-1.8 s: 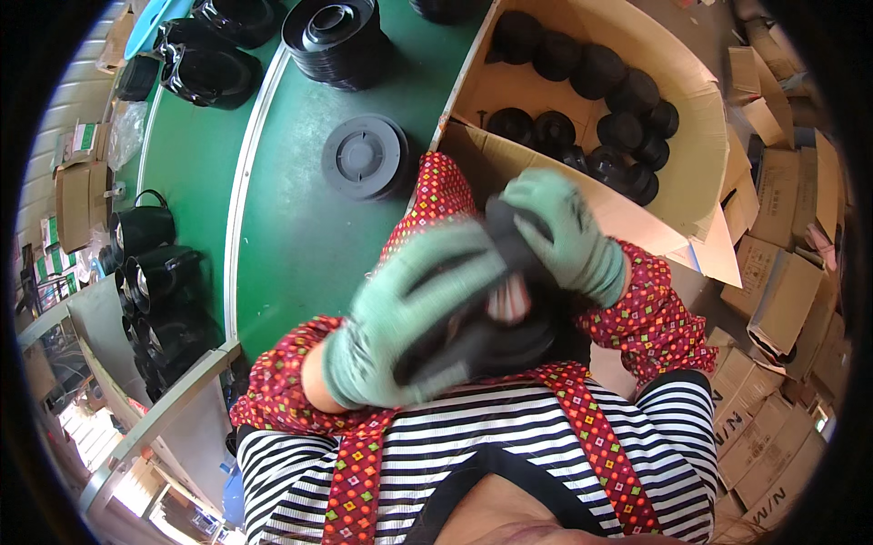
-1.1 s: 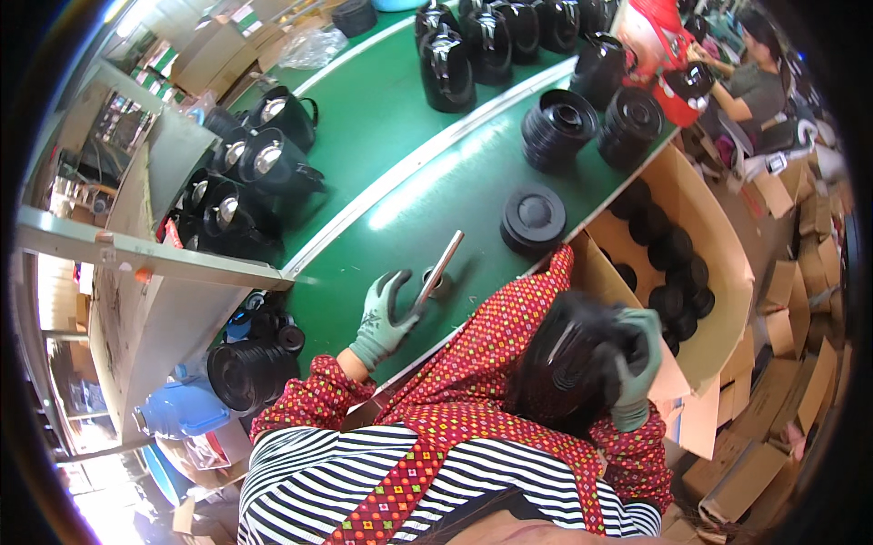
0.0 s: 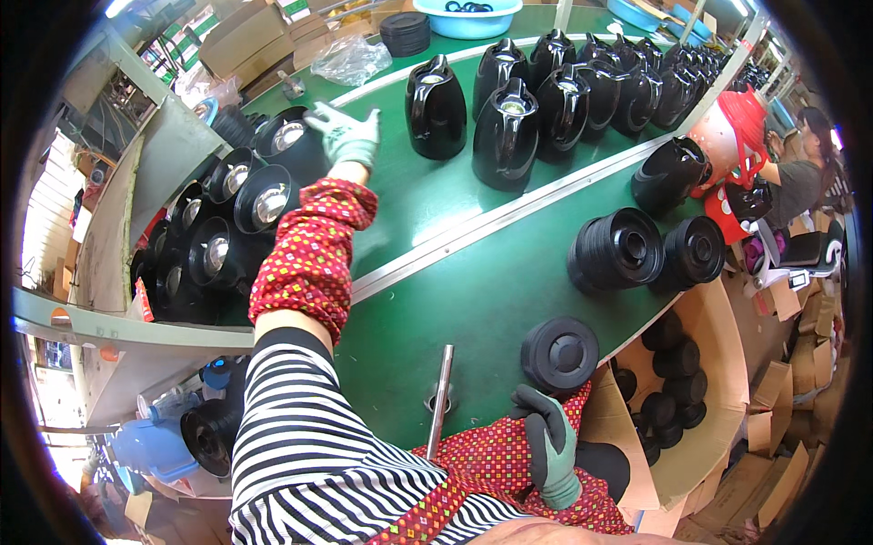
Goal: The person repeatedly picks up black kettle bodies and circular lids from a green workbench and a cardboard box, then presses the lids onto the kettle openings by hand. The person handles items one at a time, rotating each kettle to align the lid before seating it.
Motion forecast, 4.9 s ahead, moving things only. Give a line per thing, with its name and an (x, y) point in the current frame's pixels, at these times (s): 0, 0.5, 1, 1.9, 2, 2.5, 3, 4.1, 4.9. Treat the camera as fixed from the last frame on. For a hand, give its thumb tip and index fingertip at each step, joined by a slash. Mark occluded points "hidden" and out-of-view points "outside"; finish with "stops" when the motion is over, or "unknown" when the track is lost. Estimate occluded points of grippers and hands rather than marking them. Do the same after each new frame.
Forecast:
black kettle: (291, 144) (360, 139) (529, 425) (432, 440) (437, 426) (509, 482) (560, 526) (564, 529) outside
round black lid: (562, 352) (562, 352) (558, 344) (552, 333) (554, 338) (584, 514) (628, 523) (609, 502) (609, 542)
left hand: (379, 109)/(311, 104) (373, 160)/(356, 148) (445, 472)/(442, 434) (405, 412)/(433, 396) (410, 403)/(438, 391) (496, 442)/(521, 433) (498, 478)/(501, 428) (489, 476)/(504, 439) (504, 511)/(542, 473)
right hand: (526, 418)/(524, 393) (514, 385)/(536, 336) (579, 439)/(563, 388) (531, 356)/(559, 302) (535, 365)/(573, 311) outside/(614, 483) outside/(648, 490) (599, 526)/(657, 485) (632, 539)/(629, 496)

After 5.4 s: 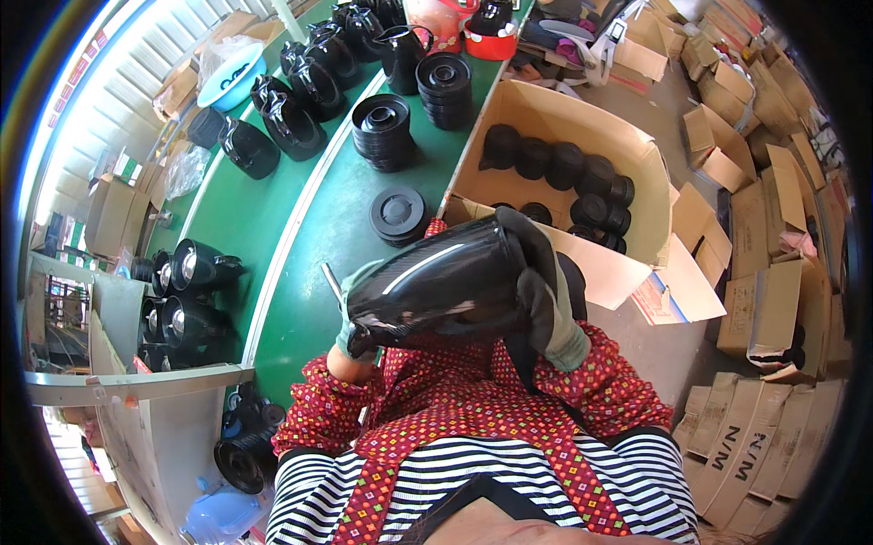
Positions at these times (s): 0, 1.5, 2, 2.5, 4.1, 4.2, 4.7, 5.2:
black kettle: (439, 286) (476, 273) (501, 292) (522, 307) (477, 339) (487, 333) (477, 314) (477, 314)
metal T-handle wrench: (334, 289) (431, 243) hidden hidden (455, 292) (460, 291) (472, 299) (486, 278)
round black lid: (525, 270) (472, 260) hidden hidden (472, 321) (483, 321) (473, 283) (473, 283)
left hand: (407, 298)/(407, 268) (420, 269)/(414, 227) (513, 299)/(535, 257) (504, 338)/(514, 304) (458, 293)/(447, 286) (456, 293)/(458, 281) (440, 298)/(461, 272) (467, 271)/(476, 251)
right hand: (523, 272)/(509, 218) (462, 234)/(440, 194) (456, 271)/(435, 258) (463, 283)/(452, 255) (452, 314)/(458, 275) (455, 316)/(466, 275) (486, 289)/(480, 254) (505, 271)/(494, 241)

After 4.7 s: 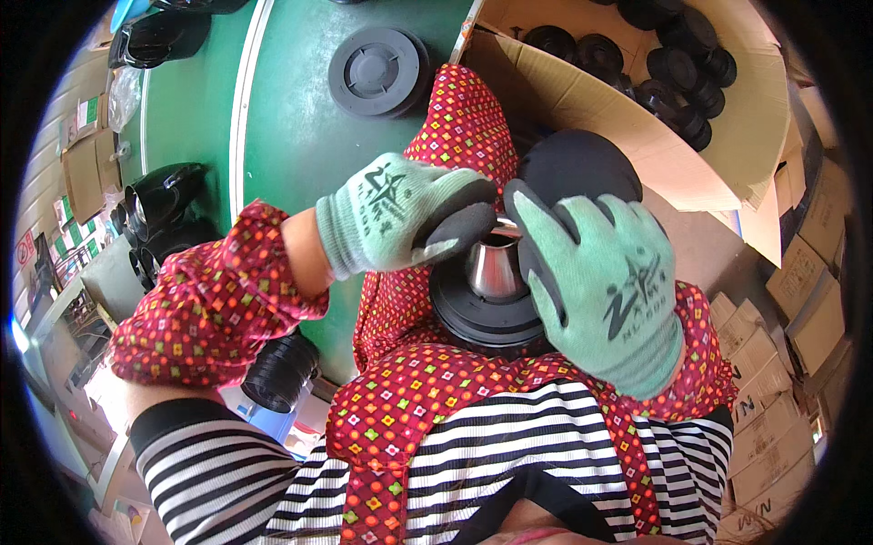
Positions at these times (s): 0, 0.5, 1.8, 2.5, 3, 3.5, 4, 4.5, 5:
black kettle: (494, 311) (494, 311) (168, 72) (173, 32) stops
black kettle: (164, 195) (164, 195) (164, 195) (152, 187) (187, 187) (370, 253) (339, 316) (312, 242) (364, 289)
metal T-handle wrench: (498, 245) (527, 225) (325, 215) stops
round black lid: (375, 69) (375, 69) (375, 69) (375, 69) (375, 69) (375, 69) (375, 69) (378, 53) (470, 311)
left hand: (446, 239)/(486, 188) (496, 195)/(516, 161) (194, 92)/(210, 84) (177, 168)/(152, 183) (236, 204)/(209, 196) (287, 213)/(264, 181) (321, 257)/(307, 221) (327, 251)/(316, 205) (394, 269)/(380, 208)
right hand: (523, 263)/(523, 189) (562, 236)/(555, 175) (404, 126)/(402, 84) (401, 176)/(378, 131) (219, 153)/(281, 68) (395, 262)/(361, 152) (332, 223)/(305, 170) (370, 93)/(358, 12) (450, 410)/(456, 201)

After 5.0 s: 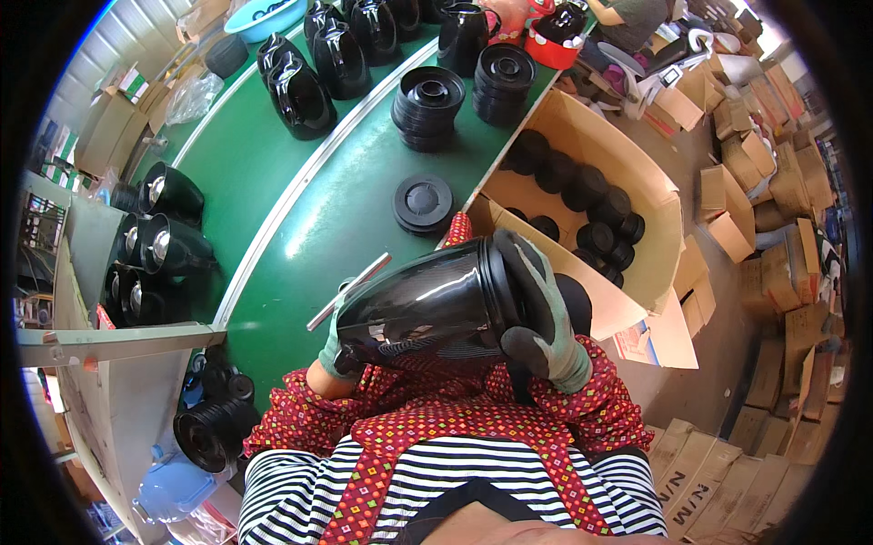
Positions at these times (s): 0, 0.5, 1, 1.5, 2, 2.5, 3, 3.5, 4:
black kettle: (420, 307) (479, 309) (471, 315) (470, 323) (486, 322) (489, 335) (469, 344) (488, 314) (529, 328)
round black lid: (507, 292) (559, 297) (550, 312) (554, 327) (558, 328) (564, 337) (556, 357) (556, 324) hidden
left hand: (418, 323)/(419, 277) (407, 291)/(386, 251) (419, 315)/(402, 274) (388, 293)/(384, 260) (431, 325)/(417, 266) (440, 319)/(434, 277) (433, 333)/(455, 300) (437, 299)/(435, 248) (497, 401)/(516, 296)
right hand: (504, 344)/(503, 240) (562, 269)/(533, 225) (531, 350)/(553, 252) (562, 293)/(527, 271) (588, 308)/(545, 268) (558, 347)/(559, 270) (536, 423)/(553, 321) (566, 299)/(529, 270) (499, 340)/(517, 277)

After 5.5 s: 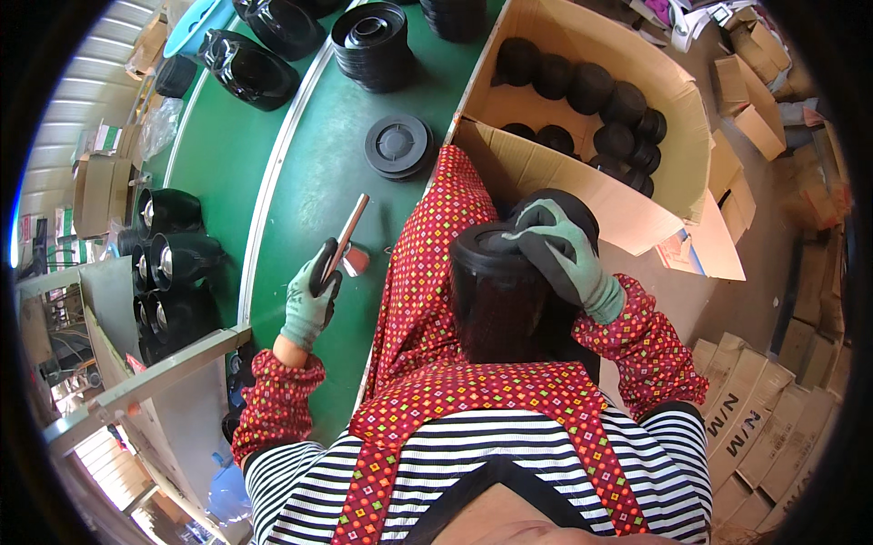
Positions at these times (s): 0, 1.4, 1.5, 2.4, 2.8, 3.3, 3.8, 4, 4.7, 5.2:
black kettle: (501, 293) (570, 308) (563, 304) (495, 269) (495, 269) (485, 240) (225, 142) (211, 108) (210, 97) (210, 97)
black kettle: (170, 211) (170, 211) (170, 211) (170, 211) (170, 211) (170, 211) (170, 211) (170, 211) (162, 199) (264, 165)
metal T-handle wrench: (346, 245) hidden hidden hidden (418, 171) (351, 271) (345, 278) stops
round black lid: (494, 244) hidden hidden (495, 230) (495, 230) (514, 164) hidden hidden hidden hidden
left hand: (336, 281)/(329, 241) (560, 267)/(580, 187) (605, 269)/(598, 180) (508, 186)/(519, 178) (379, 210)/(376, 197) (383, 304)/(332, 249) (237, 177)/(242, 171) (214, 113)/(217, 116) (178, 172)/(157, 199) (275, 214)/(257, 194)
right hand: (520, 254)/(511, 239) (501, 231)/(474, 201) (495, 230)/(474, 197) (522, 239)/(531, 179) (533, 235)/(512, 157) (545, 167)/(531, 153) (408, 196)/(400, 160) (418, 220)/(398, 188) (416, 222)/(402, 198) (311, 147)/(334, 110)

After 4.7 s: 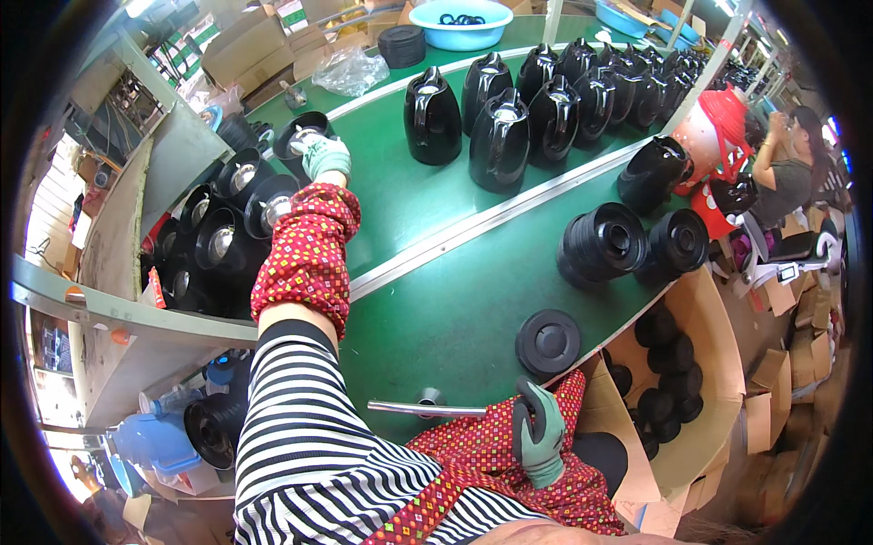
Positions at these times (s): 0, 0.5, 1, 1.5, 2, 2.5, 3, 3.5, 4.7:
black kettle: (303, 142) (473, 288) (523, 447) (423, 413) (466, 424) (511, 469) (534, 484) (541, 495) (535, 471)
round black lid: (550, 341) (550, 341) (550, 341) (542, 329) (555, 445) (593, 509) (604, 519) (605, 501) (579, 478)
left hand: (338, 137)/(298, 135) (443, 336)/(454, 316) (441, 431)/(461, 374) (417, 432)/(443, 408) (443, 416)/(466, 406) (484, 461)/(510, 438) (498, 465)/(512, 419) (516, 475)/(535, 434) (530, 450)/(541, 430)
right hand: (518, 411)/(524, 386) (533, 328)/(552, 289) (592, 477)/(561, 434) (511, 356)/(542, 303) (551, 478)/(585, 397) (588, 544)/(616, 468) outside/(644, 470) (607, 515)/(637, 464) (603, 473)/(604, 440)

